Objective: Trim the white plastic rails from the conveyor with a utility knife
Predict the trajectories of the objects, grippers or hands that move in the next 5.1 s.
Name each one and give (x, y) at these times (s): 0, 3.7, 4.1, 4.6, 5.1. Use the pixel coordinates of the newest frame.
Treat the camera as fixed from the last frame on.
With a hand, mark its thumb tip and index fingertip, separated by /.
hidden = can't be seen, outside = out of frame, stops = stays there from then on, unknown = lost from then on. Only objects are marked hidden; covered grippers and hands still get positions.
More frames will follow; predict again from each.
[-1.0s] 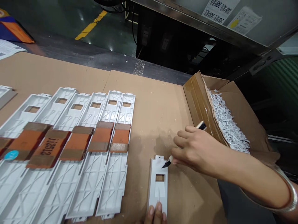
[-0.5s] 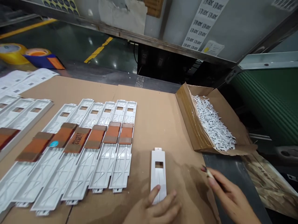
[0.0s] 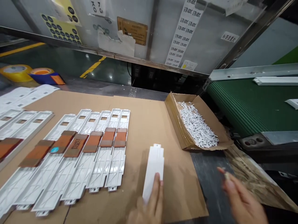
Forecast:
utility knife: (227, 176) (171, 165) (170, 166) (155, 201) outside
white ribbed plastic rail: (154, 177) (147, 194) (131, 214) (122, 220) (107, 218)
left hand: (150, 204)/(161, 185) (140, 221)/(140, 190) outside/(134, 196) (111, 197)/(135, 193) (93, 217)/(122, 197)
right hand: (216, 182)/(211, 171) (173, 169)/(172, 163) (174, 172)/(172, 166) unknown

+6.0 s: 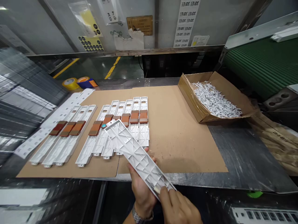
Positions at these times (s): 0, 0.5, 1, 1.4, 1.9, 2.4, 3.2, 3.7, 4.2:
utility knife: (157, 189) (155, 193) (155, 197) (137, 214) (130, 211) (125, 211) (142, 146) (126, 147) hidden
white ribbed plastic rail: (139, 159) (136, 160) (147, 196) (143, 217) (138, 221) (136, 220) (123, 179) (53, 179) hidden
left hand: (131, 160)/(146, 150) (128, 162)/(143, 150) (152, 169)/(165, 177) (153, 187)/(163, 199) (150, 185)/(159, 200) (147, 185)/(157, 201) (119, 164)/(138, 171) (41, 191)/(76, 162) unknown
right hand: (167, 194)/(162, 188) (165, 197)/(159, 192) (174, 186)/(171, 191) (170, 195)/(166, 201) (166, 193)/(161, 198) (162, 191)/(157, 197) (178, 143)/(178, 139) unknown

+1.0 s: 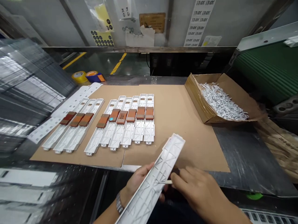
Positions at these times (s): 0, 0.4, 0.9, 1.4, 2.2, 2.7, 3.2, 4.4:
utility knife: (169, 182) (150, 196) (144, 193) (139, 192) (155, 137) (139, 137) hidden hidden
white ribbed plastic rail: (153, 185) (149, 204) (144, 207) (141, 206) (131, 168) (70, 161) hidden (95, 141)
orange-brown taped block: (103, 121) (103, 121) (103, 121) (103, 121) (103, 121) (103, 121) (103, 121) (98, 136)
left hand: (158, 162)/(170, 170) (158, 179)/(167, 190) (155, 177)/(164, 191) (152, 177)/(162, 191) (127, 154)/(145, 162) (61, 171)/(90, 149) unknown
right hand: (179, 179)/(176, 183) (174, 188)/(170, 192) (170, 185)/(165, 189) (166, 184)/(162, 188) (183, 141)/(183, 137) unknown

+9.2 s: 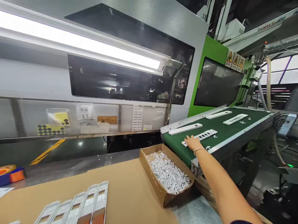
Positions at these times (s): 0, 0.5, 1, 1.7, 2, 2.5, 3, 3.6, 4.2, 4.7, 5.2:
utility knife: hidden outside outside outside outside outside outside outside (184, 223) outside outside
white plastic rail with many cutouts: (200, 137) (127, 217) outside outside outside outside outside outside outside outside outside
right hand: (182, 142)/(182, 138) outside outside outside outside outside outside outside outside/(179, 219) outside outside

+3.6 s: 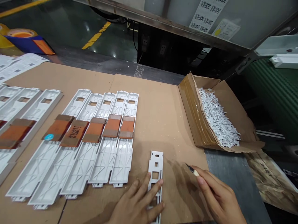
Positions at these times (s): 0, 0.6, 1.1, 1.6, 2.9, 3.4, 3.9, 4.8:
utility knife: (196, 173) (240, 195) (174, 174) (171, 173) (173, 148) (166, 136) (174, 169) (171, 169)
white plastic rail with many cutouts: (155, 187) (166, 182) (157, 181) (158, 180) hidden (158, 182) (158, 179) (158, 179)
left hand: (159, 209)/(167, 202) (151, 207)/(167, 189) (163, 204)/(158, 202) (160, 200)/(159, 203) unknown
right hand: (198, 180)/(189, 168) (246, 210)/(239, 192) (180, 179)/(175, 170) (176, 176)/(171, 169) (172, 149)/(175, 155) (163, 163)/(167, 164) (178, 169)/(175, 165) (175, 170)/(172, 165)

